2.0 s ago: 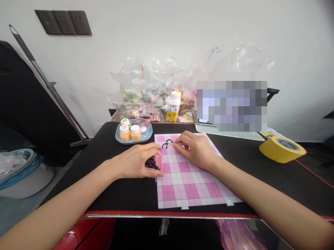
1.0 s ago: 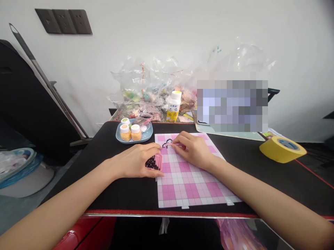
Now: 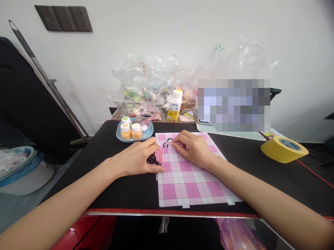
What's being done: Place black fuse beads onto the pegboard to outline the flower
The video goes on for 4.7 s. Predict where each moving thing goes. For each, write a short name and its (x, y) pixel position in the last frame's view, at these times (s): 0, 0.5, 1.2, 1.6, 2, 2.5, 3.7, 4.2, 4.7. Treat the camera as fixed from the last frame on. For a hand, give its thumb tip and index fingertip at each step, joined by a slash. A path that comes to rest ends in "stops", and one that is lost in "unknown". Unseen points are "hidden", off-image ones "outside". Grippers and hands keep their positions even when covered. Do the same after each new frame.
small pink tray of black beads: (154, 158) (155, 159) (155, 159) (155, 158) (153, 155) (142, 163) stops
pink tweezers: (176, 143) (170, 154) (167, 152) (168, 152) (177, 142) stops
left hand: (164, 171)/(161, 156) (164, 171)/(162, 155) (165, 171)/(162, 155) (165, 170)/(161, 156) (163, 166)/(157, 152) (153, 172)/(147, 158) unknown
right hand: (173, 144)/(173, 144) (171, 156)/(167, 153) (171, 155)/(165, 152) (172, 153)/(166, 151) (177, 144)/(174, 143) stops

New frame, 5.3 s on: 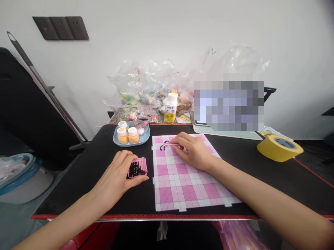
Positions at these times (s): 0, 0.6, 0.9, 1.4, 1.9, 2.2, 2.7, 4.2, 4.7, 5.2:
small pink tray of black beads: (137, 168) (148, 147) (150, 154) stops
pink tweezers: (174, 144) (174, 145) (171, 147) (165, 152) (164, 152) (172, 144) (174, 146) stops
left hand: (147, 174)/(140, 162) (159, 150)/(155, 147) (163, 162)/(155, 149) (164, 165)/(157, 152) (165, 166)/(157, 153) (164, 164)/(156, 153) (162, 163)/(154, 152) stops
right hand: (173, 146)/(171, 145) (172, 146)/(172, 146) (171, 149)/(167, 147) (169, 155)/(163, 153) (169, 154)/(163, 153) (171, 147)/(168, 146) (172, 148)/(171, 148) stops

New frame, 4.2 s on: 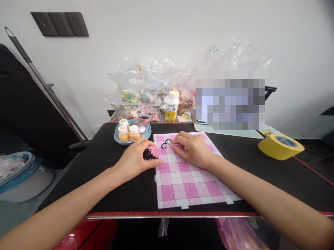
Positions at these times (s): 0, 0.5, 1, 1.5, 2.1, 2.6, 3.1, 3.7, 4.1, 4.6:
pink tweezers: (175, 144) (175, 145) (175, 145) (175, 145) (175, 145) (175, 145) (175, 145) (168, 150) (165, 152) (165, 150)
right hand: (173, 146)/(173, 146) (173, 146)/(173, 146) (173, 147)/(172, 147) (173, 147)/(172, 147) (172, 147)/(171, 146) (173, 146)/(169, 145) (173, 146)/(171, 146) (171, 151)/(165, 149) (169, 153)/(163, 152) (169, 152)/(163, 151)

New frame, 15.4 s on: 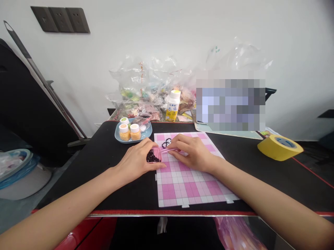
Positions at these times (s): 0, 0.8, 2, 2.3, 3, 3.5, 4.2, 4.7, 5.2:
pink tweezers: (170, 150) (167, 153) (177, 143) (177, 143) (176, 143) (180, 126) (218, 120) (219, 121) (205, 113)
right hand: (171, 152)/(168, 150) (169, 154)/(167, 153) (176, 145)/(176, 145) (176, 145)/(175, 145) (176, 145)/(173, 143) (186, 130)/(180, 127) (216, 121)/(218, 122) (218, 123)/(219, 123) (205, 116)/(201, 115)

